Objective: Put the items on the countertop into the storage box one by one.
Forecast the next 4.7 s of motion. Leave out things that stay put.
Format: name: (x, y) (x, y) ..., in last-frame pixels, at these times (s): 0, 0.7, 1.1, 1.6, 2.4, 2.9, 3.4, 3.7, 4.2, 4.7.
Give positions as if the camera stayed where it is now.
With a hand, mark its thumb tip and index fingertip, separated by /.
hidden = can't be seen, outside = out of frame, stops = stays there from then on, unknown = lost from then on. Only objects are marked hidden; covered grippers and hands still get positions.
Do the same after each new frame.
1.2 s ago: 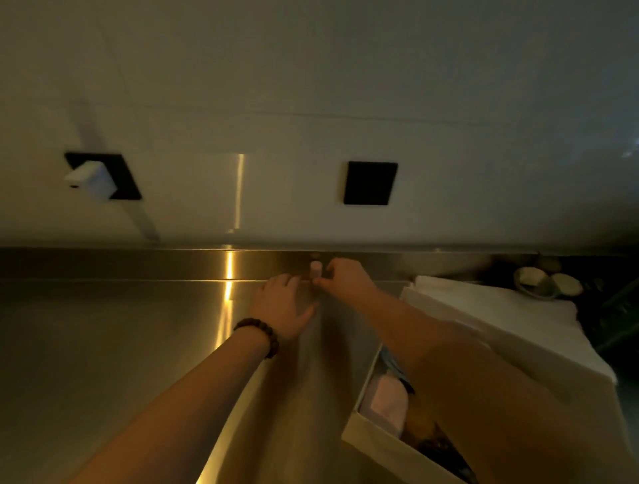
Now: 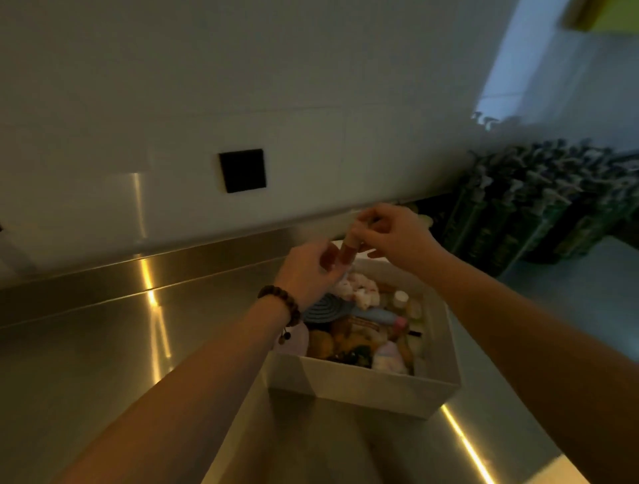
small bottle with pink cap: (347, 251) (432, 318) (425, 326) (414, 346) (414, 346) (414, 346) hidden hidden hidden hidden
white storage box: (364, 339) (364, 339) (364, 339) (356, 329) (356, 330) (342, 359) (342, 381) (338, 377) (344, 382) (486, 408)
left hand: (351, 263)/(339, 260) (437, 328)/(437, 320) (427, 335)/(427, 319) (347, 281)/(336, 242) (316, 313)/(289, 264) (313, 375)/(272, 332) (307, 408)/(274, 370) (299, 414)/(244, 365) (304, 429)/(245, 370) (450, 412)/(399, 331)
right hand: (351, 228)/(355, 222) (461, 306)/(461, 299) (460, 315)/(460, 309) (408, 300)/(430, 265) (396, 324)/(420, 279) (392, 343)/(392, 296) (404, 354)/(406, 313) (407, 354)/(404, 296) (409, 361)/(414, 304) (604, 431)/(638, 365)

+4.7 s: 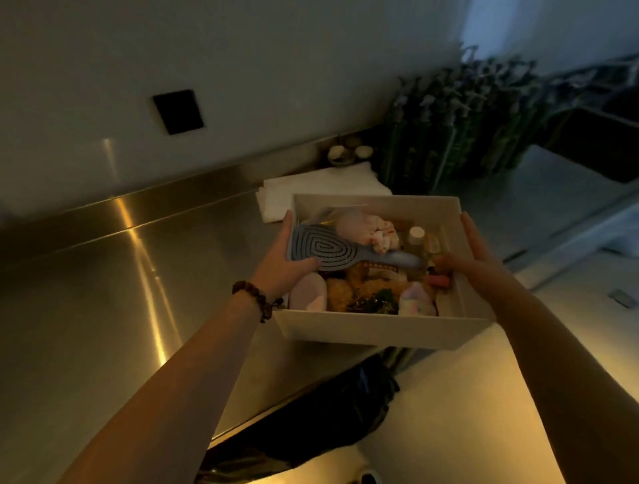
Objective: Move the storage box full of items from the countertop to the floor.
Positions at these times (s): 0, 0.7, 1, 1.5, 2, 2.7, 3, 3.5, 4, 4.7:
white storage box: (374, 269) outside outside outside outside outside outside outside outside outside
left hand: (324, 259)/(292, 213) (617, 418)/(625, 344) outside outside outside outside outside outside outside outside
right hand: (430, 256)/(454, 205) outside outside outside outside outside outside outside outside outside

